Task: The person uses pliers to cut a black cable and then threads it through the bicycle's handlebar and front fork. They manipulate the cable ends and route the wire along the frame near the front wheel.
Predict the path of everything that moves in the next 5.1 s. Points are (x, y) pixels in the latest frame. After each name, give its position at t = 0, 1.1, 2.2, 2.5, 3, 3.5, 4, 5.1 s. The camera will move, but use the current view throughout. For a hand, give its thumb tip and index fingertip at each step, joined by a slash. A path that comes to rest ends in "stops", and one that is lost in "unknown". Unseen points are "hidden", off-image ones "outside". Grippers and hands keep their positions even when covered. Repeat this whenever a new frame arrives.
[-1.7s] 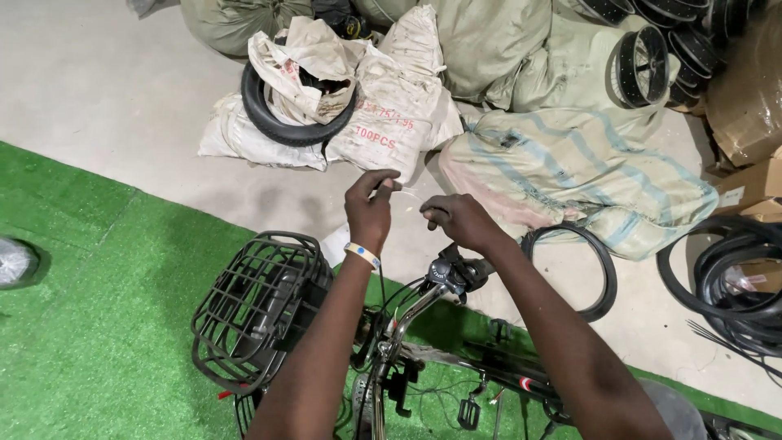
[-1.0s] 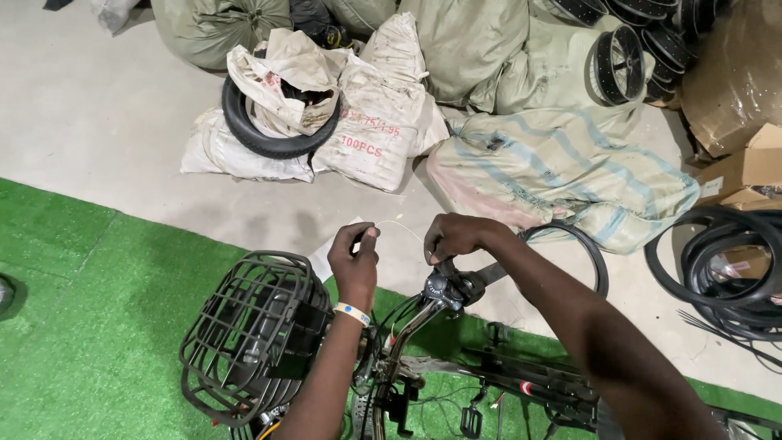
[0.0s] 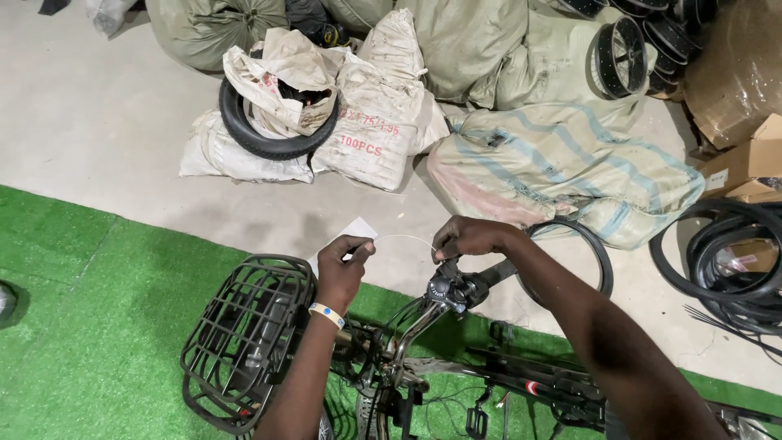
black brake cable with bare wire end: (357, 251) (373, 243) (362, 283) (352, 280) (356, 284) (358, 290) (381, 283) (411, 283)
left hand: (367, 245)/(369, 240) (381, 239)/(383, 235) (371, 285)/(378, 274) (359, 282)/(367, 271) (364, 285)/(373, 274) (365, 288)/(376, 276) (393, 285)/(400, 275) (425, 276)/(428, 272)
right hand: (431, 255)/(430, 260) (435, 248)/(433, 249) (429, 268)/(434, 273) (429, 268)/(415, 259) (425, 274)/(427, 276) (415, 278)/(401, 279) (412, 275)/(404, 281) (440, 254)/(438, 244)

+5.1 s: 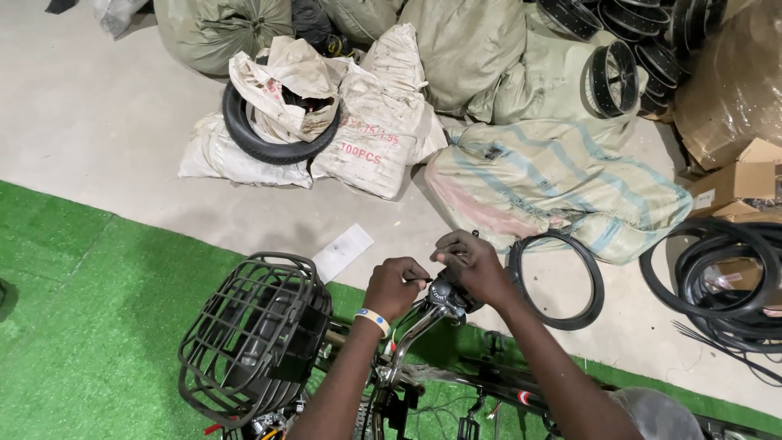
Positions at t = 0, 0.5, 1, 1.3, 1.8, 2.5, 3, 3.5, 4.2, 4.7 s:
black brake cable with bare wire end: (409, 285) (414, 295) (413, 296) (413, 296) (404, 305) (411, 298) (372, 334) stops
black bicycle with front basket: (440, 375) (440, 375) (440, 375) (440, 375) (440, 375) (440, 375) (440, 375) (440, 375) (438, 416) (460, 435)
thin black cable: hidden hidden hidden hidden hidden hidden hidden (361, 410) outside outside
left hand: (423, 279)/(427, 274) (422, 280)/(433, 275) (425, 283)/(428, 275) (426, 285)/(427, 276) (418, 293)/(416, 286) (420, 279)/(415, 272) (371, 339)/(378, 327) (364, 349)/(370, 344) (350, 391)/(343, 368) (356, 416)/(351, 402)
right hand: (439, 256)/(437, 247) (448, 265)/(446, 262) (448, 265)/(446, 262) (448, 265)/(445, 262) (468, 238)/(491, 232) (466, 248)/(466, 240) (479, 286)/(483, 279) (381, 390)/(386, 373) outside outside

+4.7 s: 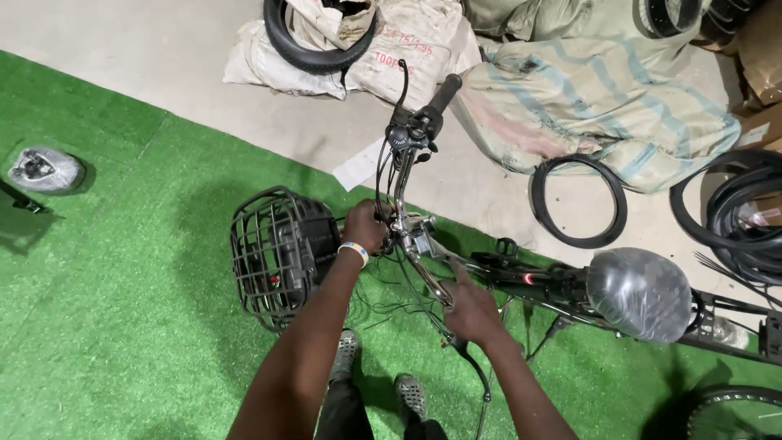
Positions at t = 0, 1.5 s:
black bicycle with front basket: (470, 265) (460, 322)
thin black cable: (393, 259) (367, 369)
left hand: (385, 225)/(381, 214) (381, 359)/(382, 348)
right hand: (449, 312)/(436, 294) (404, 368)/(441, 328)

